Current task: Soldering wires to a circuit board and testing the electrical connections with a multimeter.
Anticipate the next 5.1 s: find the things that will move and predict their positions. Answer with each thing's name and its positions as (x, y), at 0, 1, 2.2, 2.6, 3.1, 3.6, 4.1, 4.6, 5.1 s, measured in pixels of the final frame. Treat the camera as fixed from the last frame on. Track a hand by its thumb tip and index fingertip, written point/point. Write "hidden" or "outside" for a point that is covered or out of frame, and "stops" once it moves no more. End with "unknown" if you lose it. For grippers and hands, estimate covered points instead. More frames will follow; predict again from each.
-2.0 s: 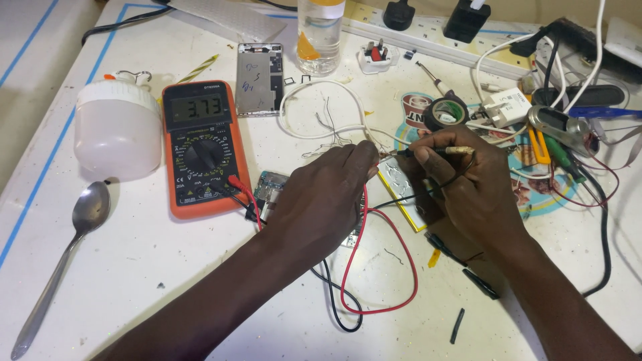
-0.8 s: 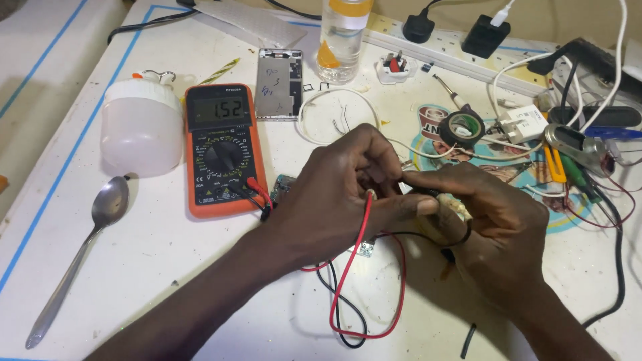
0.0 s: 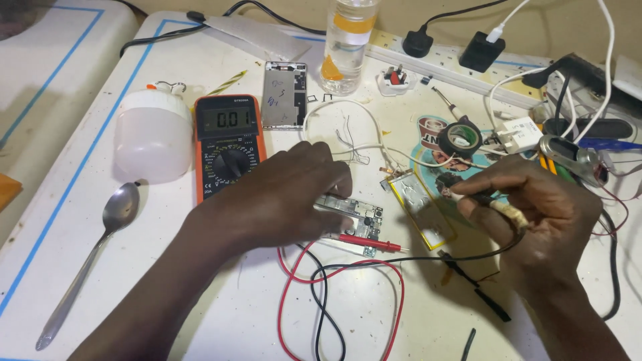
black multimeter probe: (485, 202) (381, 238) (376, 269) (374, 282) stops
opened phone chassis with circuit board: (336, 221) (332, 209) (344, 217) (357, 188) (419, 190) (427, 191) (412, 204) (415, 213) (406, 203)
left hand: (337, 231)/(337, 202) (328, 207)/(323, 196) (342, 255)/(339, 196) (375, 179)/(365, 172) (426, 189)/(416, 191) (392, 193)/(407, 202) (391, 204)/(386, 203) (424, 176)/(420, 199) (400, 161)/(400, 177)
right hand: (463, 201)/(471, 188) (389, 244)/(371, 217) (373, 243)/(385, 244) (417, 199)/(429, 177) (466, 187)/(458, 198) (459, 195)/(457, 192) (447, 195)/(442, 205) (458, 192)/(446, 197) (469, 181)/(448, 219)

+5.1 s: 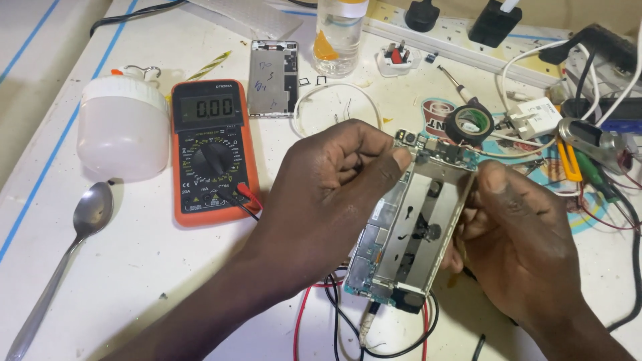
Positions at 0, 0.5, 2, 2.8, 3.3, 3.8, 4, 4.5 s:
opened phone chassis with circuit board: (412, 221) (394, 171) (418, 184) (397, 180) (391, 172) (380, 177) (383, 173) (389, 165)
left hand: (403, 153)/(403, 171) (358, 112)/(366, 130) (373, 118)/(385, 121) (353, 106)/(369, 122) (350, 102)/(362, 121) (380, 124)/(323, 161) (380, 114)/(346, 161) (376, 118)/(366, 150)
right hand: (485, 175)/(459, 219) (395, 251)/(389, 212) (400, 304)/(403, 237) (415, 284)/(399, 223) (438, 245)/(425, 203) (433, 229)/(412, 224) (436, 230)/(414, 228) (428, 226)/(412, 232)

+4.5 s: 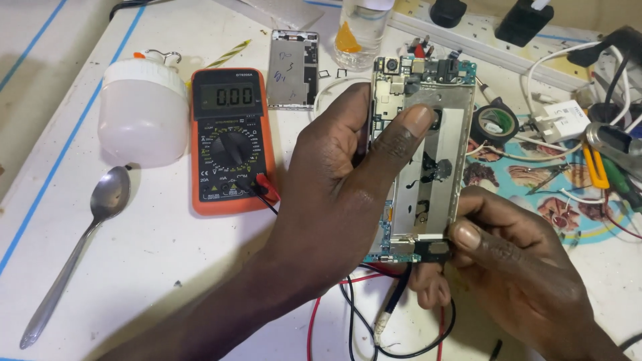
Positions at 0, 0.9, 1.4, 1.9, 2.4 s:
opened phone chassis with circuit board: (421, 162) (414, 155) (424, 164) (419, 169) (456, 204)
left hand: (420, 111)/(403, 145) (413, 110)/(390, 154) (431, 109)/(455, 105) (429, 153)/(432, 108) (449, 155)/(464, 166)
right hand: (456, 227)/(437, 233) (447, 213)/(432, 222) (442, 233)/(425, 246) (425, 233)/(424, 249) (479, 199)/(446, 195)

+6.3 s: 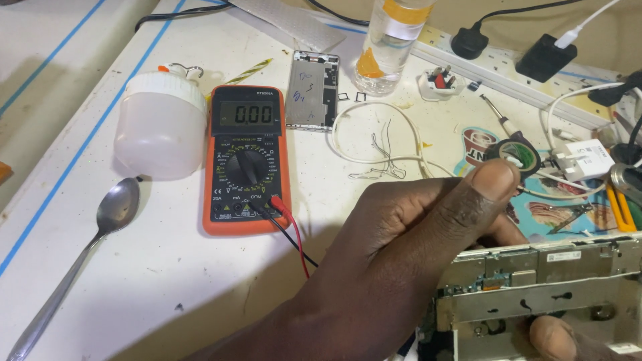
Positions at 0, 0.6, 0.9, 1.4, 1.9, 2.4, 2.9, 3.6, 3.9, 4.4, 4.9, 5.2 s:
opened phone chassis with circuit board: (537, 301) (437, 106) (334, 81) (374, 166) (364, 171) (313, 124) (313, 130) (335, 147) (351, 163) (358, 170) (367, 183) (395, 205)
yellow-edged silver battery: hidden (502, 262) (502, 262) (502, 262) (502, 262) (502, 262) (525, 221) hidden hidden hidden hidden hidden
small silver connector: hidden (429, 209) (429, 209) (429, 209) (429, 209) (429, 209) (429, 209) (429, 209) (429, 209) (433, 210) (424, 251) (449, 229)
left hand: (502, 167)/(525, 260) (385, 76)/(389, 79) outside/(280, 1) (399, 90)/(426, 89) (437, 154)/(432, 106) (383, 93)/(374, 55) (381, 102)/(374, 60) (408, 124)/(394, 84) (422, 147)/(417, 102) (423, 159)/(415, 116) (432, 169)/(424, 136) (465, 204)/(446, 205)
right hand: (572, 259)/(527, 280) outside outside (641, 164)/outside (575, 234)/(566, 217) (448, 260)/(469, 219) (505, 220)/(501, 193) (450, 214)/(446, 197) (459, 222)/(450, 200) (460, 221)/(443, 205) (432, 239)/(427, 241) (457, 223)/(461, 211)

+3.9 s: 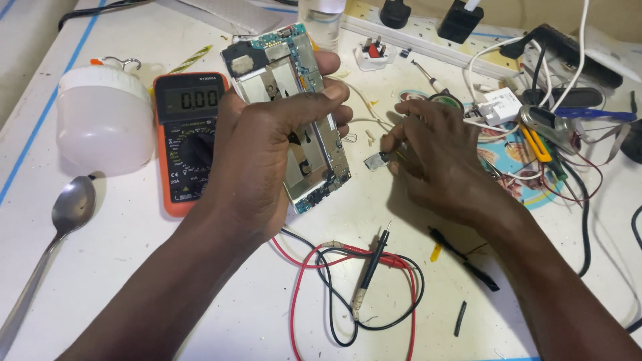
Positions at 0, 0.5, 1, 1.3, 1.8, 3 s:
opened phone chassis with circuit board: (288, 118) (298, 126) (308, 137) (336, 154) (322, 147) (352, 137)
small silver connector: (374, 161) (377, 162) (368, 191) (378, 163) (368, 139) (393, 146)
left hand: (340, 92)/(336, 59) (347, 106)/(340, 75) (356, 115)/(351, 91) (390, 142)/(377, 147) (359, 150)/(360, 126) (393, 148)/(382, 130)
right hand: (402, 170)/(391, 152) (403, 170)/(387, 158) (377, 185)/(372, 186) (392, 164)/(395, 154) (403, 158)/(408, 140) (399, 160)/(413, 137)

